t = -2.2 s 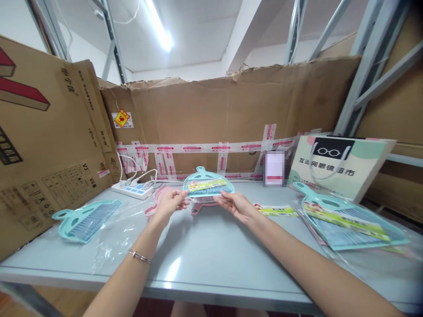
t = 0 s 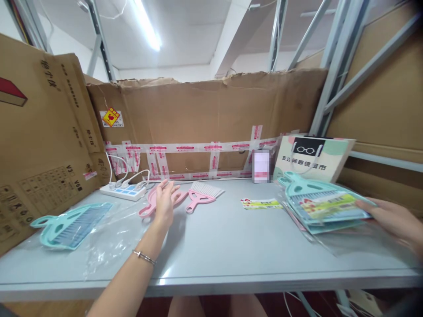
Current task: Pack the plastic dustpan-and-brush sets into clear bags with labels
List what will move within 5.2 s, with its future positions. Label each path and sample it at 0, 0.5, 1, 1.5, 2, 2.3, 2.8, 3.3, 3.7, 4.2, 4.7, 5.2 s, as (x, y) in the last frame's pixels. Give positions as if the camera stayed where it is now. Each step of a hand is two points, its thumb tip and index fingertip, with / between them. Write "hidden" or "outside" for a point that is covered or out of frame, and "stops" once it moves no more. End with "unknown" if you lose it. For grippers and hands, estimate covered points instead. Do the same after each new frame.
pink dustpan: (159, 199) (171, 198) (161, 194) (149, 188) (199, 191) (214, 200) (211, 204) (211, 204) (210, 206) (210, 206) (209, 207) (208, 201)
pink brush with white bristles: (202, 195) (202, 195) (201, 195) (197, 196) (246, 181) (220, 190) (214, 197) (213, 198) (211, 199) (211, 201) (212, 201) (210, 198)
left hand: (173, 183)/(168, 181) (168, 191)/(165, 186) unknown

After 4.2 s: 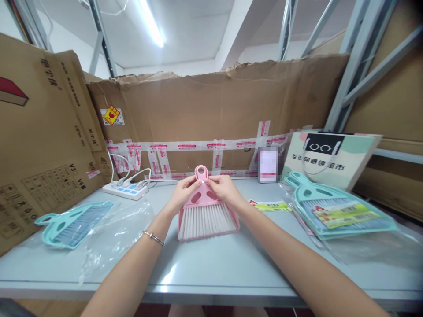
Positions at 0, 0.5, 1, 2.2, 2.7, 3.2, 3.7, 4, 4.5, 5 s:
pink dustpan: (208, 211) (207, 212) (206, 205) (209, 187) (204, 177) (210, 172) (218, 172) (222, 172) (233, 173) (229, 176)
pink brush with white bristles: (206, 208) (207, 208) (206, 203) (208, 184) (203, 173) (208, 168) (216, 169) (219, 168) (230, 170) (226, 173)
yellow-green paper label: (271, 206) (271, 206) (271, 206) (219, 200) (204, 181) (209, 177) (221, 174) (224, 173) (238, 174) (233, 175)
clear plastic bag: (114, 240) (114, 240) (114, 240) (114, 240) (114, 240) (114, 240) (125, 227) (174, 222) (192, 207) (185, 204)
left hand: (204, 181)/(207, 177) (205, 182)/(207, 178) (203, 186)/(206, 179) (191, 176)/(203, 181) (200, 185)/(196, 174) (206, 184)/(197, 172) (149, 239)/(146, 221) (157, 231)/(171, 234) (186, 223)/(191, 213) (177, 206)/(183, 211)
right hand: (200, 180)/(204, 187) (201, 180)/(202, 186) (203, 176)/(203, 181) (213, 193)/(216, 195) (216, 176)/(231, 165) (210, 182)/(213, 176) (219, 179)/(223, 173) (223, 178)/(226, 173) (235, 178)/(237, 173) (233, 180)/(234, 173)

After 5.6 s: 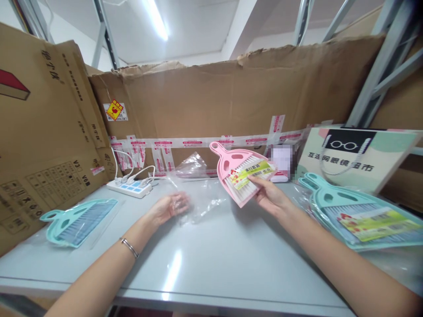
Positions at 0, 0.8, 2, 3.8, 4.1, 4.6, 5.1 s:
pink dustpan: (243, 173) (242, 174) (219, 201) (218, 197) (214, 204) (218, 197) (215, 188)
pink brush with white bristles: (240, 169) (240, 170) (215, 198) (216, 193) (214, 199) (218, 194) (215, 186)
yellow-green paper label: (251, 173) (250, 173) (224, 199) (219, 202) (216, 201) (218, 195) (214, 187)
clear plastic bag: (196, 189) (231, 210) (184, 179) (217, 181) (213, 190) (217, 194) (214, 190)
left hand: (183, 198)/(183, 192) (218, 192)/(221, 192) (187, 184)/(189, 185) (209, 202)/(203, 186) (202, 193)/(202, 197) (199, 204)/(202, 199) (200, 195)/(193, 195)
right hand: (247, 178)/(248, 171) (247, 178)/(248, 170) (225, 199)/(222, 193) (234, 188)/(238, 186) (227, 197)/(225, 198) (229, 196)/(225, 196) (230, 201)/(227, 195)

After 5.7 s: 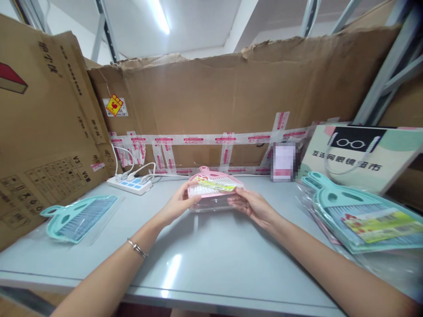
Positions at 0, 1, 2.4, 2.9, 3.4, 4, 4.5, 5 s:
pink dustpan: (214, 185) (214, 176) (216, 193) (220, 202) (256, 169) (219, 193) (187, 176) (190, 176)
pink brush with white bristles: (213, 183) (214, 174) (215, 190) (219, 199) (256, 164) (218, 190) (186, 173) (189, 174)
yellow-green paper label: (215, 184) (217, 174) (218, 187) (219, 195) (221, 202) (220, 202) (219, 201) (224, 192)
clear plastic bag: (214, 190) (213, 178) (215, 193) (204, 191) (141, 178) (136, 180) stops
left hand: (201, 195)/(201, 182) (197, 189)/(193, 181) (193, 182)/(194, 195) (181, 174)/(186, 179) (131, 174)/(120, 171) (194, 189)/(193, 174) (175, 174)/(169, 164) (176, 175)/(171, 164)
right hand: (235, 190)/(231, 192) (230, 190)/(240, 173) (232, 196)/(230, 188) (232, 193)/(230, 189) (271, 168)/(271, 170) (242, 179)/(245, 174) (225, 209)/(217, 193) (224, 207)/(217, 199)

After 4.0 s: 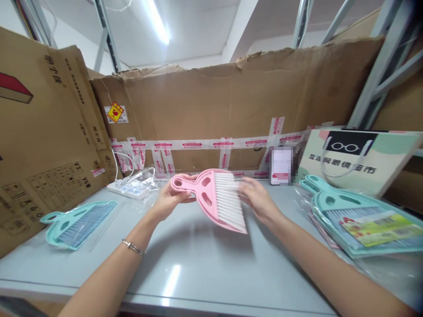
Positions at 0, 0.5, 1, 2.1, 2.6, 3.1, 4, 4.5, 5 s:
teal dustpan: (362, 218) (362, 218) (362, 218) (362, 218) (354, 219) (301, 209) (213, 192) (209, 189) (205, 185)
teal hand brush: (354, 212) (354, 212) (354, 212) (354, 212) (348, 212) (296, 203) (210, 187) (207, 184) (203, 181)
yellow-green paper label: (379, 227) (379, 227) (379, 227) (379, 227) (370, 229) (321, 217) (229, 195) hidden hidden
clear plastic bag: (364, 222) (364, 222) (364, 222) (364, 222) (357, 222) (302, 211) (211, 192) (151, 182) (139, 183)
pink dustpan: (217, 198) (184, 182) (187, 182) (184, 193) (189, 202) stops
pink brush with white bristles: (214, 195) (183, 179) (186, 180) (217, 199) (226, 203) stops
yellow-green paper label: (219, 206) (218, 206) (223, 197) (261, 206) stops
left hand: (193, 194)/(192, 179) (174, 179)/(168, 169) (175, 180)/(171, 169) (173, 197)/(179, 200) (178, 198)/(191, 195) (194, 189)/(197, 187) (200, 190)/(198, 187) (158, 176)/(143, 163) (195, 186)/(192, 175)
right hand: (240, 184)/(243, 178) (224, 213)/(216, 198) (223, 211)/(216, 203) (226, 200)/(225, 204) (351, 199)/(358, 196) unknown

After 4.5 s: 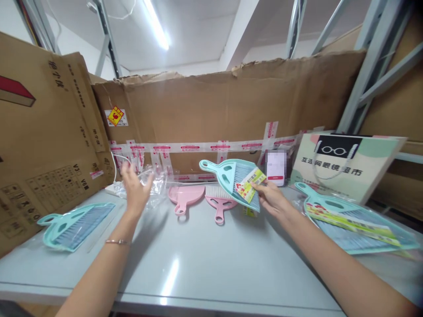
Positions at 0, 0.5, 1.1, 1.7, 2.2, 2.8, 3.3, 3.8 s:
teal dustpan: (205, 190) (201, 186) (195, 189) (187, 193) stops
teal hand brush: (203, 185) (199, 182) (240, 172) (220, 195) stops
clear plastic bag: (149, 183) (137, 185) (137, 185) (137, 185) (137, 185) (137, 185) (137, 185) hidden
teal dustpan-and-brush set with label: (354, 222) (354, 222) (354, 222) (354, 222) (340, 213) (202, 195) (205, 192) (258, 181)
clear plastic bag: (357, 226) (357, 226) (357, 226) (357, 226) (343, 219) (205, 198) (202, 193) hidden
left hand: (156, 178)/(142, 165) (192, 187)/(189, 177) (187, 190)/(182, 184) (169, 195)/(182, 192) (182, 192)/(189, 191) (190, 185)/(185, 190) (195, 193)/(194, 191) unknown

